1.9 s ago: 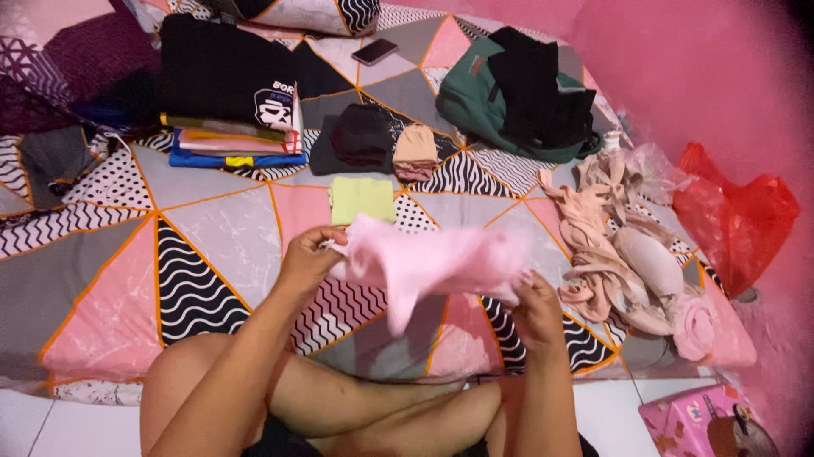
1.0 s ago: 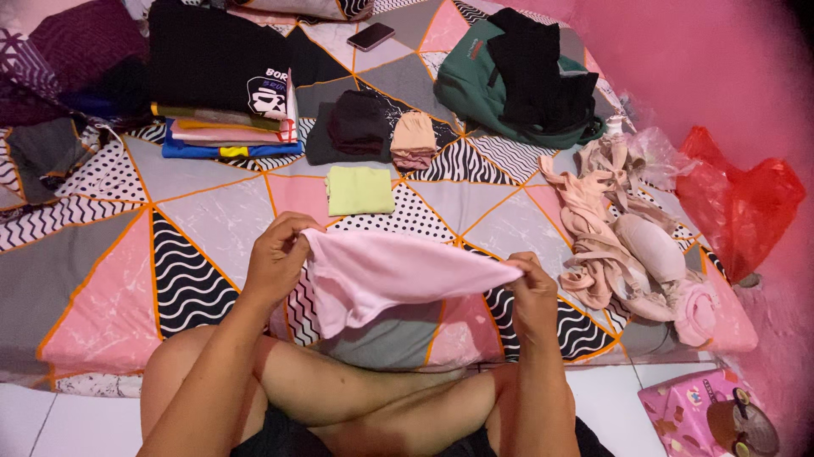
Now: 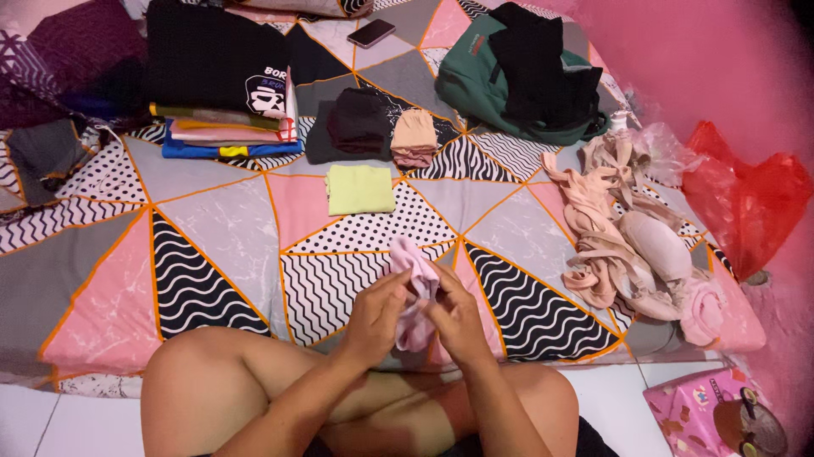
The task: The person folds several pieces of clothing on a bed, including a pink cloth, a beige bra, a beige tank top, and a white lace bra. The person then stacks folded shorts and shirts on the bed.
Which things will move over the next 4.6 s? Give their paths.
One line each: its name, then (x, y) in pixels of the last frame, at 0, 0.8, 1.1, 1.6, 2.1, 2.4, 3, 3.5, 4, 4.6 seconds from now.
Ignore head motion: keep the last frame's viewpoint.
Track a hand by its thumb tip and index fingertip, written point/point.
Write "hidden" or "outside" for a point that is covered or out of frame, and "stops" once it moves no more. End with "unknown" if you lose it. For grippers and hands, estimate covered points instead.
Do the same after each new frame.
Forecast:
light pink garment: (415, 292) (431, 267) (403, 303) (402, 284) (397, 285) (411, 287) (368, 193) (359, 201) (362, 192) (362, 192)
peach tank top: (598, 267) (598, 267) (598, 267) (598, 267) (598, 267) (598, 267) (598, 267) (598, 267) (598, 267) (568, 231)
left hand: (401, 289)/(410, 276) (392, 248)/(398, 242) (373, 323)/(383, 314) (373, 276)/(366, 280) (391, 297)/(378, 261) (392, 324)/(387, 269) (353, 207)/(335, 171) (357, 214)/(354, 194) (363, 225)/(353, 200) (466, 257)/(466, 226)
right hand: (420, 302)/(418, 266) (448, 269)/(449, 254) (441, 334)/(415, 321) (415, 271)/(429, 264) (399, 284)/(411, 260) (406, 284)/(424, 275) (375, 186)/(392, 172) (373, 202)/(376, 184) (496, 238)/(497, 231) (597, 183)/(608, 181)

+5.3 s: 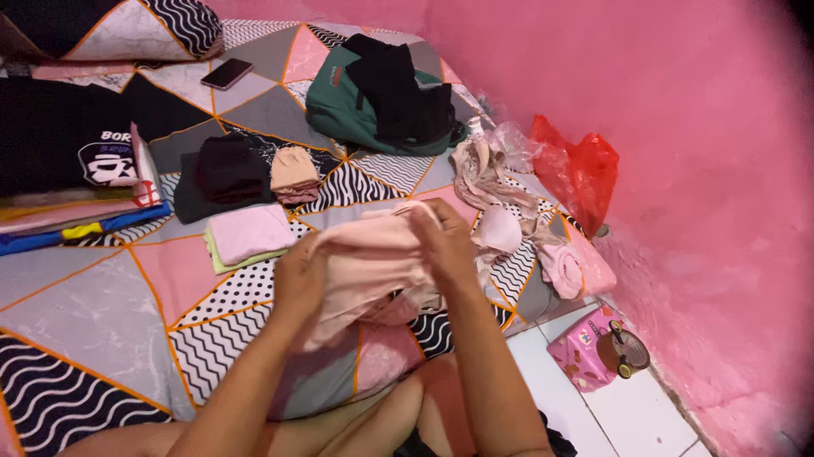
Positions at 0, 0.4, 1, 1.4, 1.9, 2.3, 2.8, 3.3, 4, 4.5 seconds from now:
peach tank top: (420, 294) (434, 293) (428, 255) (450, 245) (314, 340) (282, 337) (282, 345) (293, 352) (298, 364) (268, 382)
peach undershirt: (371, 264) (363, 276) (266, 321) (272, 325) (302, 301) (354, 311) (339, 303) stops
beige bra: (495, 237) (505, 247) (497, 258) (483, 265) stops
left hand: (331, 245)/(334, 236) (295, 252)/(298, 252) (173, 311)/(173, 309) (238, 320)/(234, 310) (322, 365)/(322, 357) (298, 368)/(303, 347) (269, 347)/(255, 293) (262, 340)/(265, 337) (223, 343)/(258, 336) (201, 387)/(245, 331)
right hand: (416, 211)/(408, 214) (459, 213)/(450, 220) (440, 247)/(457, 250) (471, 226)/(457, 228) (320, 319)/(320, 328) (383, 277)/(384, 288) (303, 346)/(296, 346) (332, 326)/(332, 323) (367, 314)/(364, 308) (330, 338)/(298, 339)

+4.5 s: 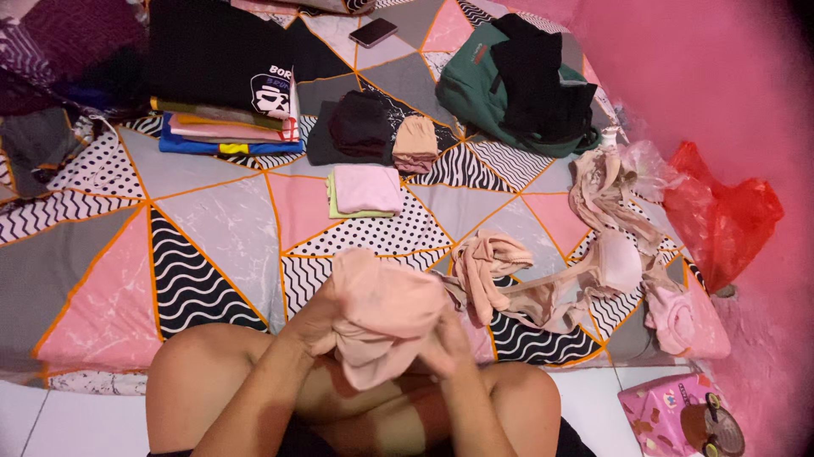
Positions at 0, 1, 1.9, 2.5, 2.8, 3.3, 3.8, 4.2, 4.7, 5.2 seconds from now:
peach tank top: (384, 315) (394, 304) (391, 322) (367, 303) (376, 299) (365, 302) (337, 415) (392, 218) (390, 312) (371, 218)
left hand: (349, 299)/(377, 266) (330, 337)/(340, 322) (330, 274)/(338, 279) (253, 274)/(232, 273) (232, 255)/(201, 253) (219, 265)/(201, 255) (122, 352)/(96, 346) (254, 202)/(233, 195) (136, 258)/(136, 267) (221, 201)/(186, 194)
right hand: (435, 295)/(405, 288) (434, 324)/(426, 308) (449, 319)/(450, 311) (490, 300)/(492, 291) (558, 325)/(545, 316) (538, 306)/(542, 294) (556, 327)/(563, 331) (537, 240)/(546, 241) (671, 279)/(645, 298) (548, 216)/(559, 213)

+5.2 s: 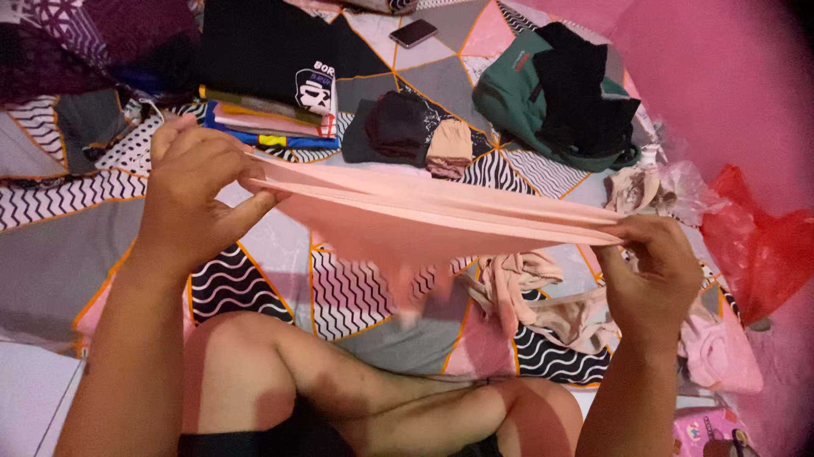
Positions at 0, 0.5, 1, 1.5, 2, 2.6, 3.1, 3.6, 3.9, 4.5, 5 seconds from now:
peach tank top: (420, 222) (381, 283) (410, 340) (389, 273) (393, 274) (406, 254) (426, 281) (423, 286) (421, 286) (432, 296) (412, 283)
peach undershirt: (516, 282) (516, 282) (516, 282) (524, 271) (562, 279) (554, 273) stops
left hand: (275, 197)/(246, 189) (287, 326)/(273, 311) (256, 338)/(255, 322) (338, 225)/(338, 191) (347, 288)/(320, 270) (316, 234)/(320, 238) (295, 237)/(292, 240) (321, 249)/(317, 247) (316, 254)/(312, 249) (314, 269)/(307, 262) (364, 272)/(357, 259)
right hand: (596, 231)/(608, 229) (484, 349)/(483, 345) (581, 381)/(577, 373) (490, 248)/(501, 222) (494, 282)/(502, 268) (511, 267)/(513, 270) (591, 302)/(594, 292) (542, 291)/(541, 290) (540, 290)/(541, 284) (566, 315)/(568, 310) (478, 279)/(479, 279)

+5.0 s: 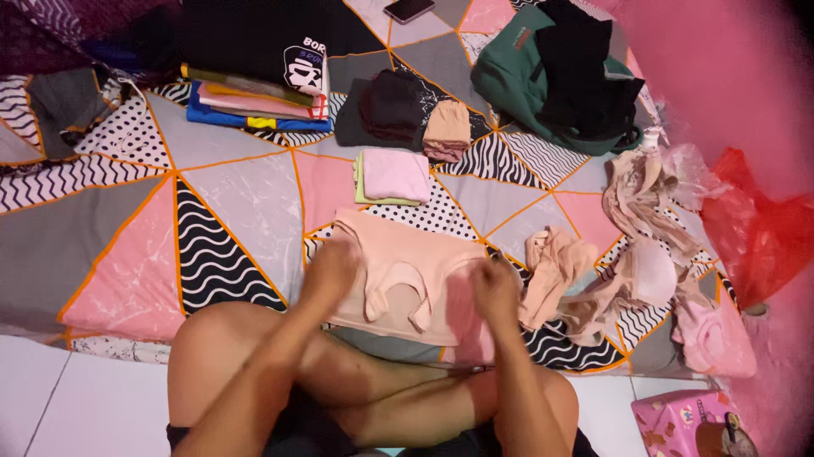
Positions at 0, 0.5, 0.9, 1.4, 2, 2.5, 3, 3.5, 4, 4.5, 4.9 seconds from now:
peach tank top: (407, 273) (401, 270) (406, 272) (407, 275) (404, 275) (406, 279) (407, 287) (421, 306) (435, 331) (437, 249) (416, 284)
left hand: (358, 261)/(350, 248) (376, 298)/(366, 295) (382, 303)/(373, 294) (366, 311)/(355, 291) (373, 240)/(347, 208) (396, 259)/(387, 253) (395, 266)/(388, 248) (408, 291)/(412, 275) (402, 321)/(391, 296) (388, 269)/(400, 251) (376, 297)/(383, 281)
right hand: (475, 269)/(476, 269) (427, 300)/(437, 308) (426, 309)/(437, 299) (427, 315)/(434, 299) (460, 262)/(486, 247) (429, 247)/(436, 241) (423, 263)/(432, 240) (455, 316)/(459, 294) (472, 343)/(476, 330) (479, 300)/(475, 281) (455, 314)/(450, 297)

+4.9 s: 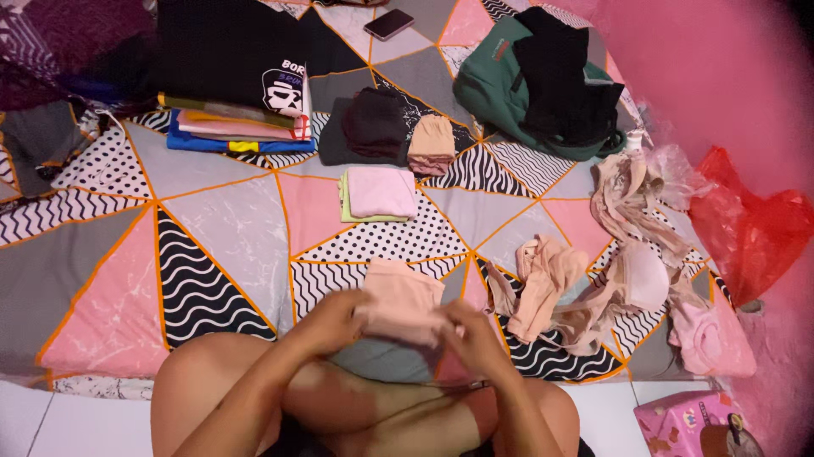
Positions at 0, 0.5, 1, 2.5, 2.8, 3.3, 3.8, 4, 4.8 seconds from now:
peach tank top: (403, 302) (403, 293) (395, 259) (386, 188) stops
peach undershirt: (546, 281) (546, 281) (546, 281) (546, 281) (546, 281) (546, 281) (430, 262) (436, 273) (415, 316)
left hand: (364, 317)/(371, 300) (395, 298)/(388, 260) (380, 249)/(364, 229) (367, 243)/(357, 210) (369, 243)/(367, 206) (384, 243)/(377, 207) (421, 301)/(424, 293) (430, 308)/(433, 296) (396, 290)/(407, 288)
right hand: (443, 330)/(438, 313) (414, 287)/(430, 264) (418, 262)/(430, 260) (409, 236)/(411, 228) (382, 201)/(383, 196) (436, 198)/(433, 203) (534, 296)/(548, 281) (472, 300)/(477, 271) (469, 307)/(465, 319)

